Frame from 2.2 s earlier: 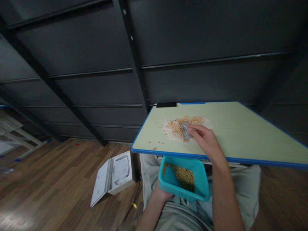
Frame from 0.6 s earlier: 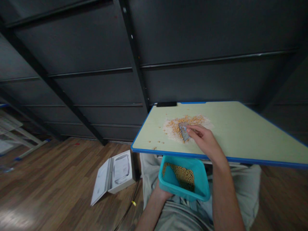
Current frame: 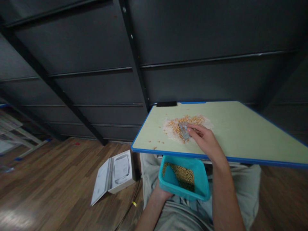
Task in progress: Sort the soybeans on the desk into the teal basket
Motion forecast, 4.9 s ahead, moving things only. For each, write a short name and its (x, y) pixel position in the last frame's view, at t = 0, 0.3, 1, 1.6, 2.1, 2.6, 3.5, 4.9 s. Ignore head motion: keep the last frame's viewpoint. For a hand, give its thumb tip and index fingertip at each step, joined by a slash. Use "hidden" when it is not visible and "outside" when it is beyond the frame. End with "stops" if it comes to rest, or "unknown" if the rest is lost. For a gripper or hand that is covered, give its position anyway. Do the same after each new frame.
left hand: (170, 167)/(178, 174) (170, 168)/(178, 172) (171, 167)/(178, 167) stops

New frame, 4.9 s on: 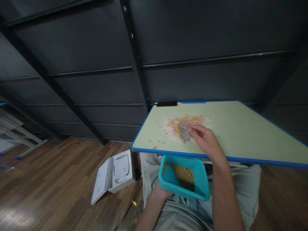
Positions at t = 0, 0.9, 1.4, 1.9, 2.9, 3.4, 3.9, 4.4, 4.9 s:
clear plastic scraper: (184, 132) (184, 134) (183, 135) (179, 139) (184, 133) (183, 135) (182, 136) (181, 138) (179, 139)
right hand: (188, 129)/(185, 126) (188, 130)/(184, 128) (187, 132)/(182, 129) (184, 136)/(179, 136) (189, 130)/(183, 129) (188, 132)/(182, 130) (187, 132)/(181, 130) (186, 133)/(180, 133) (184, 136)/(178, 135)

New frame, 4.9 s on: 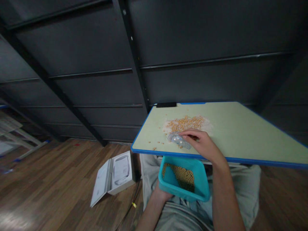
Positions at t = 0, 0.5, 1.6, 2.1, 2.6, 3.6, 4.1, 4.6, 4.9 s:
clear plastic scraper: (179, 140) (178, 143) (176, 145) (176, 145) (177, 146) (180, 141) (186, 132) (184, 133) (182, 136)
right hand: (184, 137)/(178, 136) (182, 139)/(177, 140) (181, 142)/(175, 142) (181, 142)/(175, 142) (182, 143)/(177, 144) (184, 138)/(179, 139) (192, 129)/(187, 127) (189, 130)/(184, 128) (187, 132)/(182, 130)

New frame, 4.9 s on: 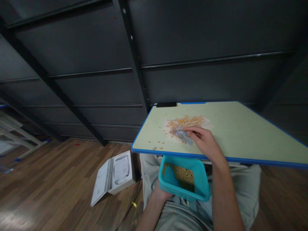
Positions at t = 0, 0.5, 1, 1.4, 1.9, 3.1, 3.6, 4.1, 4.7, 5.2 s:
clear plastic scraper: (182, 135) (181, 139) (180, 140) (179, 139) (178, 141) (179, 140) (179, 141) (178, 143) (178, 144) (181, 138)
right hand: (188, 132)/(182, 130) (186, 134)/(179, 133) (185, 135)/(179, 135) (185, 136)/(179, 135) (184, 137)/(178, 137) (184, 137)/(179, 137) (183, 138)/(178, 138) (183, 140)/(177, 141) (182, 140)/(177, 141) (185, 134)/(178, 134)

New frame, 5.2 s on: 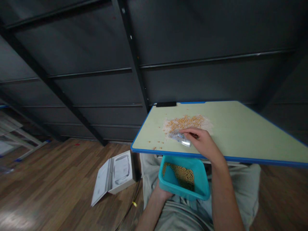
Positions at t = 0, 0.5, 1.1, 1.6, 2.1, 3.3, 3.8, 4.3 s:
clear plastic scraper: (180, 138) (181, 136) (178, 138) (178, 140) (177, 142) stops
right hand: (185, 134)/(178, 133) (186, 133)/(179, 131) (184, 135)/(177, 133) (183, 136)/(176, 135) (182, 138)/(176, 138) stops

